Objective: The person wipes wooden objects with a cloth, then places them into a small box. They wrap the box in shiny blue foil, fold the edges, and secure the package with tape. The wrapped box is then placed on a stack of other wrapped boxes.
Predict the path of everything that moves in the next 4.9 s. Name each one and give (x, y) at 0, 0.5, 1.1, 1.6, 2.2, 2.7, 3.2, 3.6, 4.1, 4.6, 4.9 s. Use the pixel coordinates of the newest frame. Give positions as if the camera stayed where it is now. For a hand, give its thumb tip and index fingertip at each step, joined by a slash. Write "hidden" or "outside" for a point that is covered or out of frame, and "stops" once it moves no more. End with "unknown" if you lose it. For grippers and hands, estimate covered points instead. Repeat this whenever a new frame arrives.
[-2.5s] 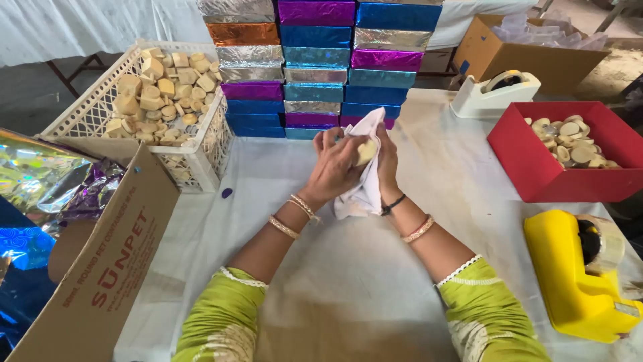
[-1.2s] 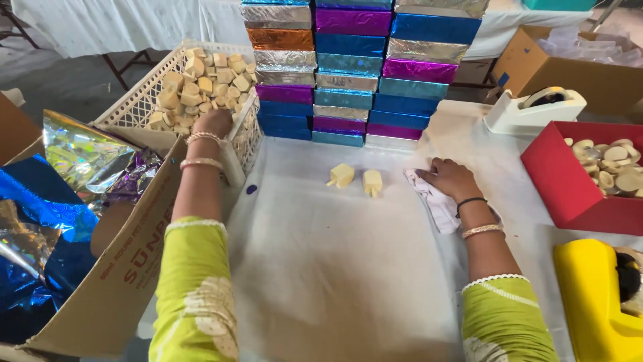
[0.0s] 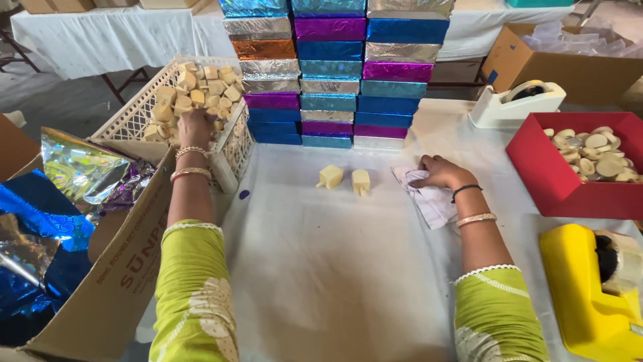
white wiping cloth: (428, 198) (401, 165) (361, 180) (419, 165) (344, 184) (350, 175) (392, 161) (450, 179) stops
round wooden disc: hidden (304, 118) (335, 165) (361, 205) stops
small wooden piece: hidden hidden hidden hidden hidden hidden hidden (378, 191) (347, 195) stops
crumpled silver foil sheet: (22, 256) (22, 256) (22, 256) (22, 256) (22, 256) (22, 256) (22, 256) (22, 256) (22, 256) (22, 256) outside
left hand: (216, 126)/(217, 124) (295, 113)/(300, 111) (355, 147)/(357, 138) (392, 192)/(389, 189) (336, 139)/(342, 131) (351, 144)/(359, 135) (370, 153)/(375, 147) (389, 176)/(387, 172) (346, 133)/(343, 131) (160, 173)/(159, 173) (43, 260)/(17, 249)
right hand: (412, 187)/(420, 170) (396, 137)/(405, 129) (370, 149)/(362, 131) (431, 127)/(433, 122) (345, 160)/(348, 147) (362, 161)/(353, 138) (421, 133)/(411, 120) (449, 156)/(452, 136) (393, 208)/(393, 192) (407, 165)/(408, 172) (404, 168)/(408, 172)

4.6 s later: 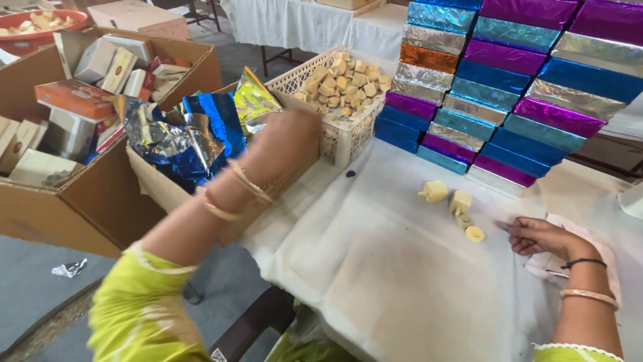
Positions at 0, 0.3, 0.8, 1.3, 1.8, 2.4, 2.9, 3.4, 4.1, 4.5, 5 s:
blue and silver foil sheet: hidden hidden hidden (191, 170) (212, 145) (419, 98) (451, 173) (450, 186) (446, 196) (469, 210) (470, 216)
blue and silver foil sheet: hidden hidden hidden (191, 170) (213, 143) (419, 96) (452, 170) (451, 183) (426, 188) (401, 193) (405, 184)
crumpled silver foil sheet: (171, 136) (184, 135) (171, 129) (158, 119) (170, 134) (185, 153) (185, 153) (185, 153) hidden hidden hidden
left hand: (310, 138)/(307, 137) (195, 167)/(183, 151) (185, 184)/(180, 181) (190, 144)/(189, 139) (203, 131)/(193, 111) (382, 106)/(376, 97) (432, 162)/(443, 163) (425, 163)/(426, 153) (474, 223)/(476, 200) (423, 166)/(428, 160) (436, 173)/(438, 168)
right hand: (514, 230)/(512, 237) (509, 231)/(511, 237) (508, 231)/(509, 236) (508, 230)/(507, 235) (508, 229)/(509, 236) (495, 209)/(494, 190) (487, 172)/(520, 147) (500, 181)/(501, 187) (497, 177)/(493, 175) (510, 194)/(509, 199) (506, 193)/(512, 193)

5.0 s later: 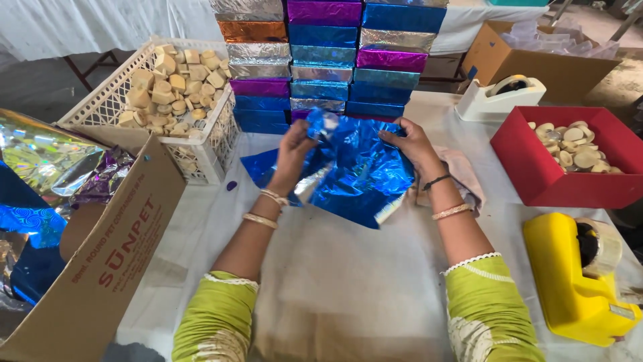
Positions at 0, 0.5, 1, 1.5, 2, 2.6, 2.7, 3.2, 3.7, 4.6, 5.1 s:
blue and silver foil sheet: (360, 169) (333, 171) (343, 167) (367, 162) (352, 174) (356, 204) (348, 207) (344, 200) (334, 219) stops
blue and silver foil sheet: (291, 163) (297, 173) (293, 171) (289, 156) (272, 115) (253, 177) (252, 177) (258, 169) (270, 171) (318, 134) (336, 140)
left hand: (315, 141)/(314, 135) (365, 161)/(346, 153) (347, 151)/(337, 151) (297, 126)/(291, 118) (255, 102)/(247, 82) (323, 192)/(340, 182) (321, 194)/(341, 184) (324, 196)/(344, 187) (326, 195)/(332, 191) (265, 118)/(299, 102) (316, 162)/(318, 141)
right hand: (380, 135)/(385, 132) (360, 141)/(352, 134) (361, 149)/(363, 137) (378, 173)/(376, 161) (383, 184)/(383, 166) (367, 155)/(363, 153) (358, 165)/(351, 144) (357, 171)/(347, 151) (342, 187)/(333, 162) (343, 156)/(345, 129) (365, 131)/(375, 107)

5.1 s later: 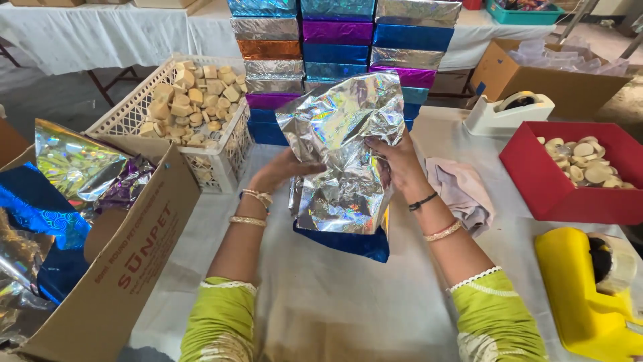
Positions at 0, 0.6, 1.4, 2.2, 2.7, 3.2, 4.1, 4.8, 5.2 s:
blue and silver foil sheet: (342, 151) (344, 151) (334, 177) (219, 207) (166, 101) (67, 116) outside outside outside
crumpled silver foil sheet: (20, 271) (20, 271) (20, 271) (20, 271) outside (16, 276) hidden hidden hidden
left hand: (322, 172)/(324, 152) (311, 157)/(314, 137) (284, 142)/(293, 145) (157, 188)/(170, 179) outside (53, 190)/(38, 161) outside/(1, 256) (3, 264)/outside (6, 256)/(4, 214)
right hand: (370, 142)/(379, 119) (370, 146)/(378, 120) (389, 157)/(374, 159) (289, 165)/(277, 162) (218, 102)/(210, 79) (158, 125)/(137, 96) (100, 280)/(86, 264) (53, 270)/(36, 259) (99, 287)/(94, 270)

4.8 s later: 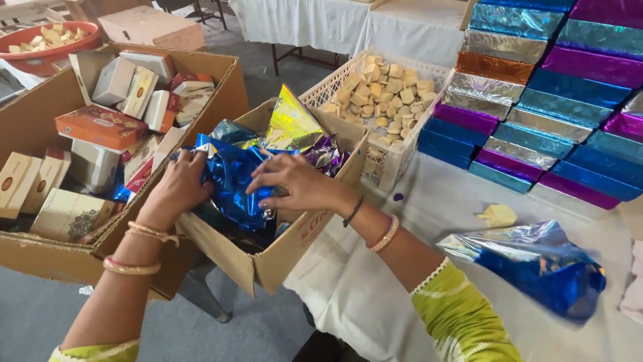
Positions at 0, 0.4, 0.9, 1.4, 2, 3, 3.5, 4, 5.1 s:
blue and silver foil sheet: (532, 266) (532, 266) (532, 266) (532, 266) (532, 266) (532, 266) (422, 218) (419, 240) (498, 261)
blue and silver foil sheet: (239, 181) (240, 173) (243, 197) (248, 192) (255, 202) (224, 200) (187, 200) stops
brown tape roll: (306, 196) (306, 196) (306, 196) (306, 196) (298, 193) (242, 194) stops
left hand: (210, 186)/(204, 151) (243, 186)/(256, 155) (239, 213)/(228, 169) (238, 211)/(234, 168) (246, 210)/(243, 169) (220, 219)/(210, 173) (126, 226)/(116, 200) (325, 164)/(317, 154) (119, 126)/(87, 107)
right hand: (261, 209)/(250, 194) (273, 233)/(267, 216) (273, 225)/(271, 214) (287, 176)/(302, 153) (299, 200)/(305, 169) (334, 183)/(334, 172) (434, 197)/(432, 188) (444, 224)/(444, 210) (547, 244)/(544, 241)

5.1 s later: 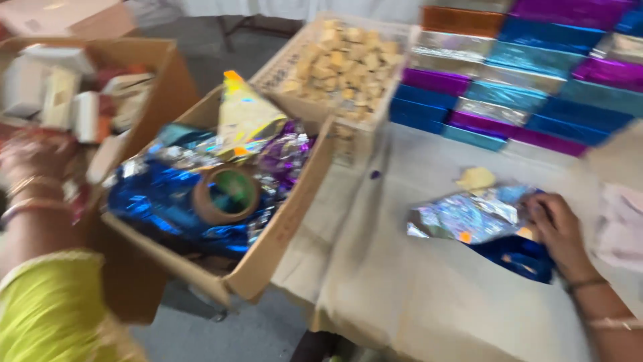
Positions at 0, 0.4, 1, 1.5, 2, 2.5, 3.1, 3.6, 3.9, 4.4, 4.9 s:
blue and silver foil sheet: (487, 229) (500, 232) (511, 237) (496, 237) (475, 225) (477, 230) (473, 230) (466, 229) (458, 234) (455, 233) (452, 237)
orange printed box lid: hidden hidden hidden (572, 168) (526, 183) (515, 189) (523, 183) (514, 183) (534, 169) (567, 191) (577, 185)
white box base: hidden hidden hidden hidden (517, 209) (511, 216) (512, 206) (514, 197) (514, 191) (520, 195) (514, 189)
right hand: (531, 206)/(528, 204) (546, 204)/(540, 201) (549, 202)/(529, 189) (618, 188)/(566, 177) (558, 187)/(557, 183) (545, 190)/(542, 185) (494, 203)/(520, 182) (495, 211)/(521, 181) (542, 185)/(545, 173) (622, 189)/(614, 188) (508, 218)/(511, 205)

